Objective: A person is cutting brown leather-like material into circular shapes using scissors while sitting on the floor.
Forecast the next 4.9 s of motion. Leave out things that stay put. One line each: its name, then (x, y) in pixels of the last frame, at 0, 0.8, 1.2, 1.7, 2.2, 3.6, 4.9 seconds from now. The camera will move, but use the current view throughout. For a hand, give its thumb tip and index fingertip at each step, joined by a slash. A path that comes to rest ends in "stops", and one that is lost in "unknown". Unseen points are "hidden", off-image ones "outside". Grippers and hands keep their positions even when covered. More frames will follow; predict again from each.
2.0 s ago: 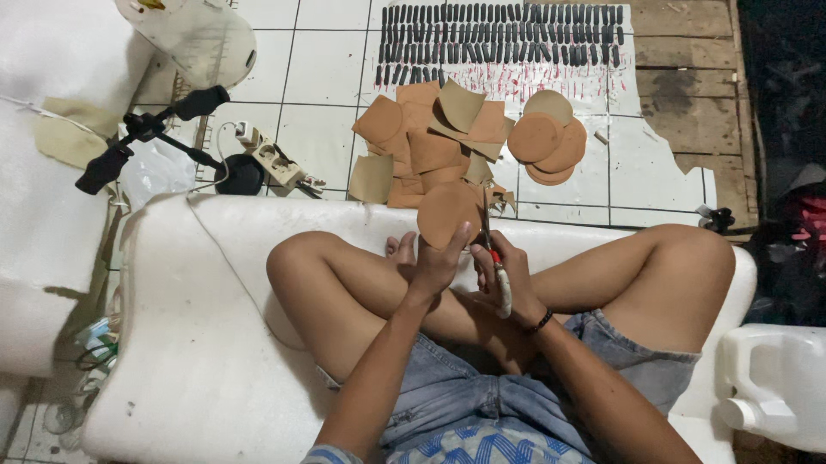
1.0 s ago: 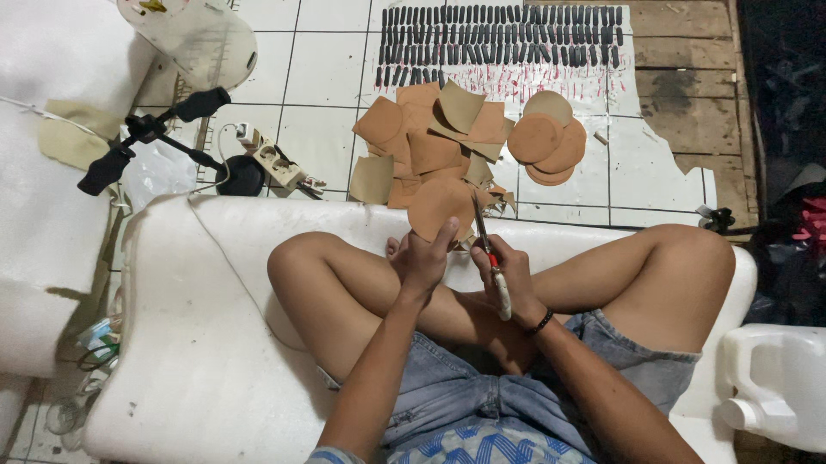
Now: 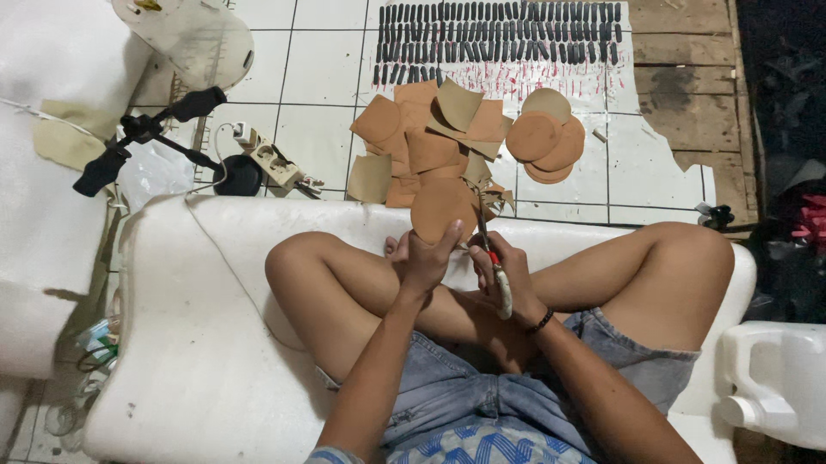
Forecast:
red-handled scissors: (490, 253) (489, 255) (495, 252) (493, 252) (492, 254) (524, 210) (532, 208)
round brown leather piece: (444, 210) (437, 208) (448, 214) (447, 215) (441, 213) (474, 205) (547, 134)
left hand: (469, 228)/(460, 232) (447, 228)/(435, 235) (457, 241)/(452, 237) (460, 230)/(452, 241) (448, 234)/(441, 234) (460, 231)/(463, 211) (448, 227)/(452, 212)
right hand: (474, 255)/(471, 258) (476, 256)/(476, 259) (479, 255)/(479, 260) (479, 252)/(478, 255) (477, 254)/(477, 258) (493, 222)/(503, 232) (507, 196)/(517, 195)

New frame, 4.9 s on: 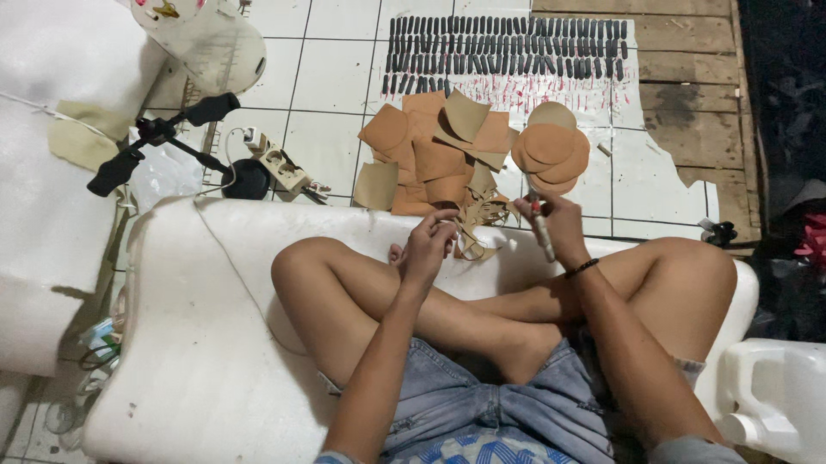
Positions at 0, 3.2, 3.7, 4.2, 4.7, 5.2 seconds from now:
red-handled scissors: (538, 217) (463, 248) (469, 246) (518, 262) (535, 246) (536, 233)
square brown leather piece: (439, 159) (439, 159) (439, 159) (454, 183) (482, 204) (490, 246)
left hand: (454, 233)/(459, 218) (457, 212)/(468, 210) (468, 218)/(484, 214) (455, 186)/(427, 185) (486, 228)/(477, 202) (490, 239)/(488, 226)
right hand: (514, 204)/(524, 204) outside (474, 270)/(481, 241) (496, 269)/(497, 264) (530, 249)/(521, 242) (509, 248)/(523, 214)

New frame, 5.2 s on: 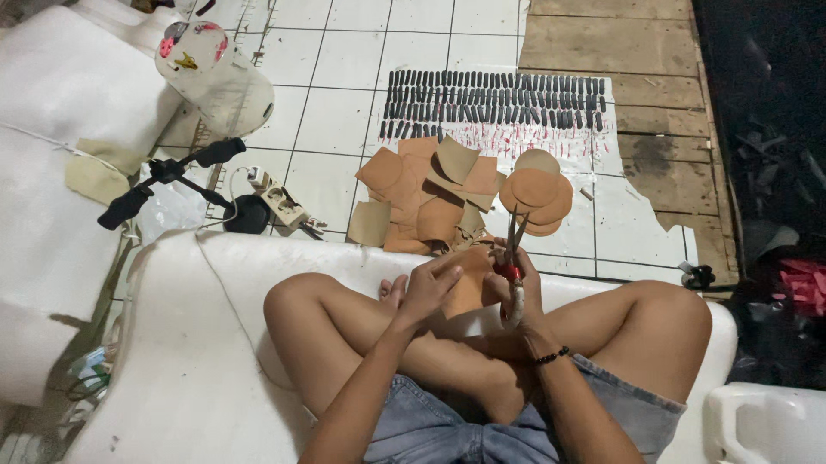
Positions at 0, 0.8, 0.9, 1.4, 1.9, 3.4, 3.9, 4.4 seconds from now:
red-handled scissors: (511, 268) (478, 288) (474, 287) (482, 284) (481, 283) (482, 283) (482, 285) (472, 289)
square brown leather piece: (465, 280) (434, 240) (436, 240) (447, 240) (441, 240) stops
left hand: (466, 273)/(465, 260) (440, 256)/(428, 240) (444, 261)/(432, 245) (454, 264)/(449, 256) (450, 253)/(431, 225) (452, 240)/(442, 245) (442, 249)/(427, 233) (432, 245)/(430, 237)
right hand: (485, 283)/(499, 250) (470, 287)/(456, 288) (467, 286)/(455, 294) (471, 278)/(466, 292) (469, 279)/(463, 292) (471, 282)/(464, 290) (471, 282)/(467, 288) (459, 290)/(460, 293)

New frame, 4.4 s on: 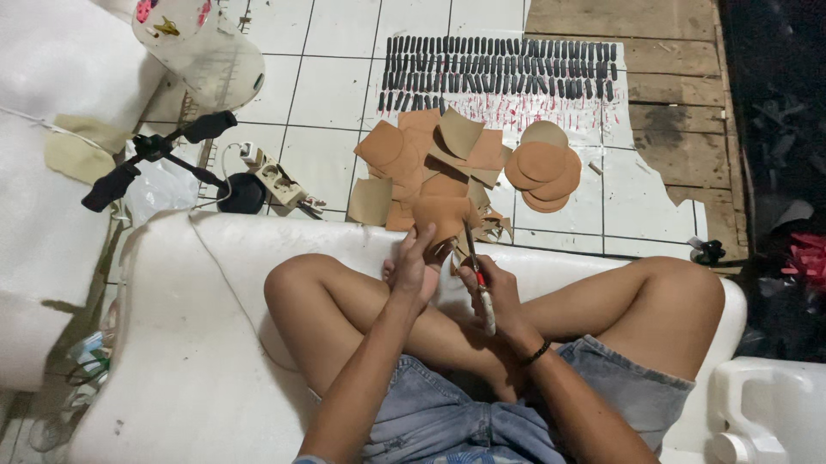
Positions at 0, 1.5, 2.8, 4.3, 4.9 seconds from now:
square brown leather piece: (443, 219) (439, 229) (438, 234) (441, 222) (454, 233)
left hand: (436, 229)/(434, 220) (448, 238)/(443, 246) (453, 238)/(446, 241) (451, 240)/(430, 249) (463, 250)/(459, 244)
right hand: (464, 275)/(465, 277) (473, 274)/(468, 278) (476, 278)/(474, 279) (469, 277)/(471, 274) (481, 268)/(473, 274)

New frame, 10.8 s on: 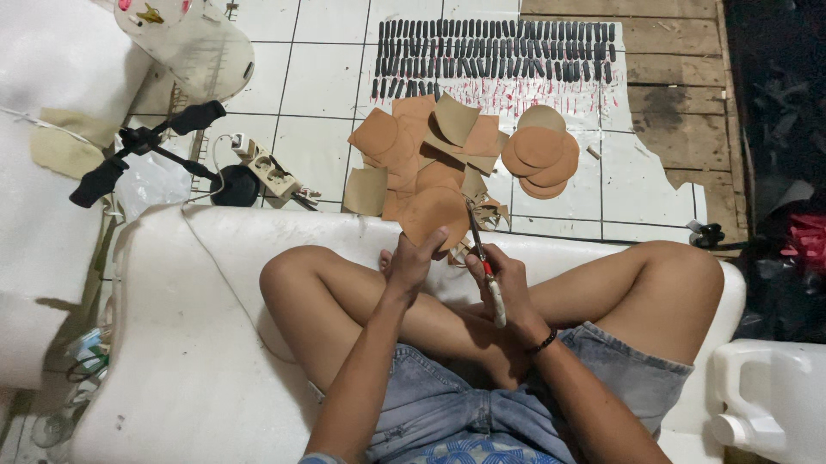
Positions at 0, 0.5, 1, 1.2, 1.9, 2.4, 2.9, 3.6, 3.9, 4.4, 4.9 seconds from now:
red-handled scissors: (485, 264) (502, 249) (502, 249) (492, 259) (486, 261) stops
square brown leather piece: (435, 219) (459, 237) (456, 228) (436, 217) (446, 221) (442, 221) (442, 218) (447, 221) (444, 218) (438, 214) (445, 219)
left hand: (449, 229)/(440, 229) (469, 255)/(459, 246) (457, 233)/(450, 235) (443, 227)/(432, 223) (450, 234)/(437, 224) (444, 230)/(434, 225) (450, 238)/(438, 231) (452, 241)/(444, 246) (447, 239)/(439, 248) (445, 233)/(434, 238) (457, 238)/(451, 246)
right hand: (471, 263)/(472, 267) (488, 249)/(485, 261) (486, 246)/(484, 253) (478, 259)/(472, 258) (472, 261)/(467, 269) stops

